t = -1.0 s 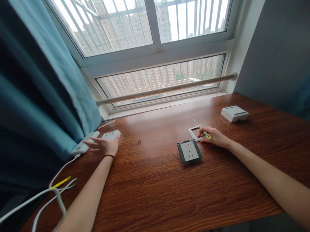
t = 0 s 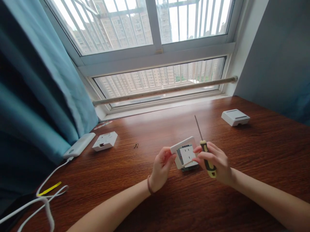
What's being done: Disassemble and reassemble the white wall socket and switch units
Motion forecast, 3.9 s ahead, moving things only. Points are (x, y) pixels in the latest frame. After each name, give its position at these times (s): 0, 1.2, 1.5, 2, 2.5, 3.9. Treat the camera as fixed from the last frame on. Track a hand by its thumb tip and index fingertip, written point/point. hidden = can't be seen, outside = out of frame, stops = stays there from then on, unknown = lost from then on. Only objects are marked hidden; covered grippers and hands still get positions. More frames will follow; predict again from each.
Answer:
yellow and black screwdriver: (206, 153) (204, 144) (203, 145) (203, 145) (201, 146) (206, 144)
left hand: (175, 156)/(175, 155) (183, 159)/(178, 151) (181, 156)/(178, 150) (180, 153)/(178, 148) (180, 153)/(182, 149) (182, 155)/(183, 154)
right hand: (197, 160)/(196, 157) (196, 148)/(197, 143) (195, 148)/(197, 144) (194, 150)/(196, 145) (193, 151)/(193, 144) (198, 147)/(199, 142)

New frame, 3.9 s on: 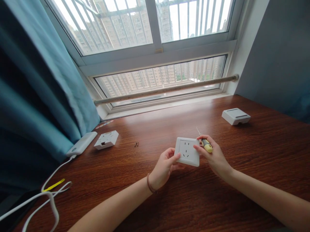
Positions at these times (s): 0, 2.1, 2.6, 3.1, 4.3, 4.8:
yellow and black screwdriver: (205, 143) (197, 145) (197, 146) (195, 142) (221, 130) (220, 130)
five-hole socket module: (187, 151) hidden (126, 134) stops
white socket cover frame: (187, 150) hidden (126, 133) stops
right hand: (197, 146)/(199, 141) (194, 147)/(195, 141) (195, 147)/(196, 141) (193, 149)/(193, 140) (223, 133)/(223, 131) (223, 133)/(223, 132)

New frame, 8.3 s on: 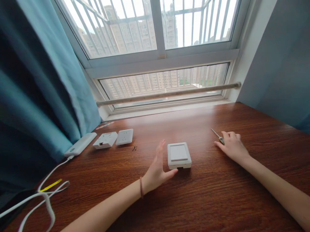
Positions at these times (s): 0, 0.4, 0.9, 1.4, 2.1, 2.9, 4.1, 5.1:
yellow and black screwdriver: (221, 139) (213, 137) (208, 147) (208, 147) (213, 145) (208, 147) (214, 152) (214, 152)
white switch cover frame: (179, 153) (179, 153) (179, 153) (179, 152) (178, 152) (184, 161) (216, 128) (216, 133)
left hand: (176, 170)/(166, 143) (180, 170)/(174, 142) (178, 167)/(174, 143) (179, 166)/(174, 143) (178, 170)/(170, 142) (182, 180)/(178, 149) (176, 159)/(173, 142) (176, 160)/(175, 146)
right hand: (216, 142)/(221, 136) (216, 141)/(212, 137) (213, 148)/(204, 145) (212, 149)/(203, 145) (212, 147)/(210, 147) (210, 150)/(207, 144) (225, 135)/(221, 132) (226, 139)/(222, 136)

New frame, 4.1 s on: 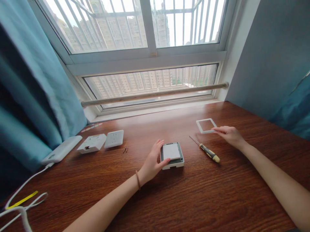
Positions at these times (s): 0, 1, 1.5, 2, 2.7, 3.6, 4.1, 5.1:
yellow and black screwdriver: (205, 149) (205, 149) (205, 149) (198, 145) (200, 150) (198, 151) (197, 154) (203, 171)
wall switch unit with back box: (172, 155) (172, 157) (172, 157) (172, 157) (173, 160) (173, 161) stops
white switch cover frame: (207, 126) (207, 131) stops
white switch rocker plate: (175, 151) (175, 152) (175, 152) (176, 152) (175, 156) (175, 157) (175, 157) (183, 160)
white switch rocker plate: (167, 152) (167, 154) (167, 154) (167, 154) (167, 158) (167, 159) stops
left hand: (169, 159)/(166, 142) (169, 160)/(167, 146) (169, 161)/(168, 146) (171, 163)/(169, 146) (176, 166)/(174, 149) (176, 167)/(173, 150) (177, 168)/(175, 150) (180, 182)/(171, 158)
right hand: (215, 133)/(212, 130) (216, 137)/(212, 133) (205, 147)/(207, 144) (202, 147)/(196, 144) (203, 151)/(197, 147) (198, 152)/(194, 150) (196, 155)/(193, 154) (193, 168)/(193, 164)

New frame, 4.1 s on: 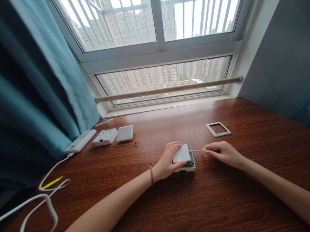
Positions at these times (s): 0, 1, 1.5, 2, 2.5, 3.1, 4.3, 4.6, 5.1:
yellow and black screwdriver: (207, 151) (213, 169) (240, 122) (234, 126) (231, 127) (231, 126) (206, 149) (207, 152) (203, 154)
white switch rocker plate: (186, 153) (194, 156) (226, 127) (224, 130) stops
left hand: (186, 163)/(184, 146) (190, 178)/(182, 153) (182, 161)/(180, 145) (184, 162)/(181, 146) (184, 163)/(180, 146) (183, 163)/(179, 147) (184, 164)/(183, 145) (184, 165)/(183, 146) (186, 166)/(185, 148)
right hand: (206, 152)/(203, 151) (204, 165)/(204, 161) (233, 127)/(230, 126) (230, 130)/(229, 130) (228, 130)/(231, 131) (227, 128)/(230, 129) (208, 150)/(204, 145) (214, 152)/(205, 150) (204, 155)/(200, 152)

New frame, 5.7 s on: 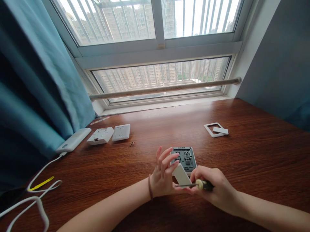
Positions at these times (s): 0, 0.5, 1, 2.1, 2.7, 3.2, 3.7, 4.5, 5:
yellow and black screwdriver: (201, 184) (224, 136) (227, 129) (223, 131) (223, 131) (223, 131) (218, 126) (199, 130) (198, 133)
white switch rocker plate: (182, 175) (208, 136) (218, 127) (220, 126) (225, 126) (225, 125) (225, 125) hidden hidden
left hand: (189, 193)/(180, 164) (187, 180)/(181, 149) (182, 176)/(183, 151) (184, 176)/(181, 154) (184, 176)/(182, 154) (184, 177)/(182, 154) (183, 177)/(184, 154) (183, 182)/(191, 164) (183, 180)/(191, 163)
right hand: (192, 186)/(197, 184) (214, 140)/(213, 137) (220, 131)/(220, 131) (219, 132)/(220, 130) (219, 132)/(220, 129) (220, 132)/(221, 129) (219, 129)/(220, 122) (194, 124)/(201, 122) (192, 127)/(198, 124)

